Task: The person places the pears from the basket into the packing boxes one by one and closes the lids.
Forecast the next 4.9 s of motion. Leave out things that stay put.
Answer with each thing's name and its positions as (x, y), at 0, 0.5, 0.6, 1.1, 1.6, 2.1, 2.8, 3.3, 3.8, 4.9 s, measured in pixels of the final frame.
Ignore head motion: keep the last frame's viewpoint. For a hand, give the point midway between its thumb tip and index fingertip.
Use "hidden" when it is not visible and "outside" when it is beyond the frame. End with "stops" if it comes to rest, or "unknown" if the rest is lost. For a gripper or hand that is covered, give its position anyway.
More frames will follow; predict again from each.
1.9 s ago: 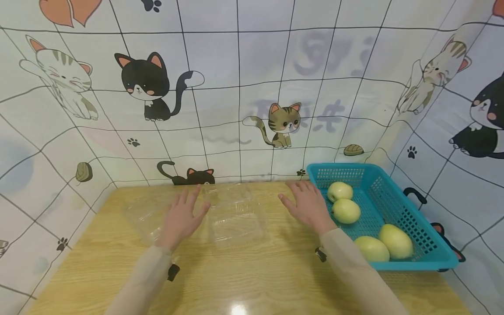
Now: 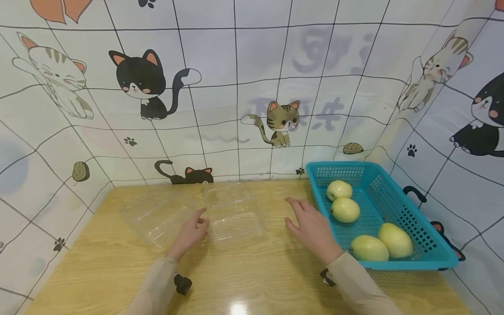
clear plastic clamshell box: (233, 215) (234, 216) (235, 216) (238, 217) (241, 218) (246, 218) stops
left hand: (210, 215) (211, 215) (212, 215) (214, 216) (217, 215) (223, 216) stops
right hand: (290, 209) (294, 206) (297, 205) (306, 205) (316, 197) (328, 192) (342, 194) (343, 201) (344, 204) (334, 201)

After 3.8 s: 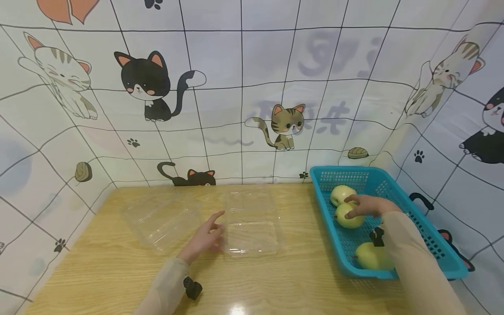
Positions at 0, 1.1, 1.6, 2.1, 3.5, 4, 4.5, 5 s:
pale yellow pear: (350, 216) (342, 212) (343, 213) (348, 209) (338, 195) (318, 199) (300, 203) (283, 210)
right hand: (349, 209) (339, 206) (339, 209) (345, 204) (333, 189) (314, 194) (297, 200) (280, 208)

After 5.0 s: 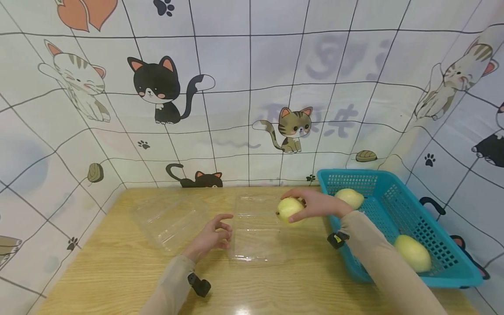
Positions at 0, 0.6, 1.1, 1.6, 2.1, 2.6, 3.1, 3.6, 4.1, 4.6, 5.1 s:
pale yellow pear: (291, 212) (275, 227) (264, 232) (257, 235) (255, 238) (249, 241) stops
right hand: (287, 210) (272, 227) (260, 233) (255, 236) (254, 241) (250, 245) (248, 243) (248, 239) stops

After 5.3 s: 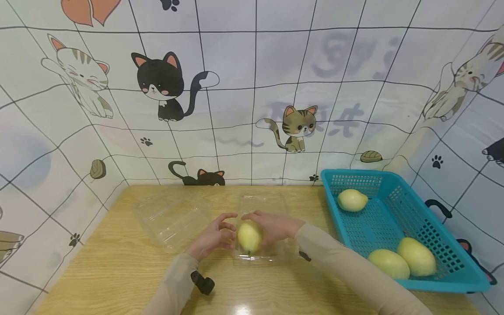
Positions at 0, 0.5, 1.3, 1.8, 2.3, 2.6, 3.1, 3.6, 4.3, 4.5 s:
right hand: (253, 234) (259, 232) (275, 226) (287, 220) (296, 214) (302, 212) (313, 209) (321, 204) (334, 201) (336, 202)

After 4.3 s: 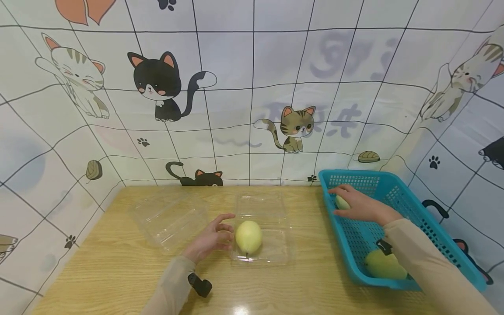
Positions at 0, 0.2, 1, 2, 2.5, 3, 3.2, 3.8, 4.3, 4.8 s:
pale yellow pear: (344, 201) (344, 201) (350, 202) (346, 200) (347, 200) (345, 199) (345, 198) (346, 201) (347, 206) (354, 200)
right hand: (332, 202) (334, 202) (347, 202) (353, 198) (351, 198) (349, 197) (350, 196) (350, 200) (350, 205) (355, 199)

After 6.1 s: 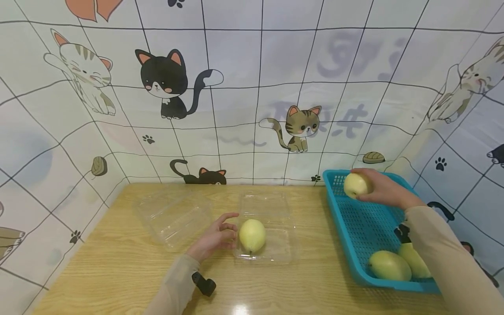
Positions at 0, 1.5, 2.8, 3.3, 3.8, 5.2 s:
pale yellow pear: (357, 186) (327, 188) (308, 205) (298, 215) (290, 224) (279, 241)
right hand: (357, 185) (328, 189) (307, 206) (298, 216) (289, 225) (280, 242)

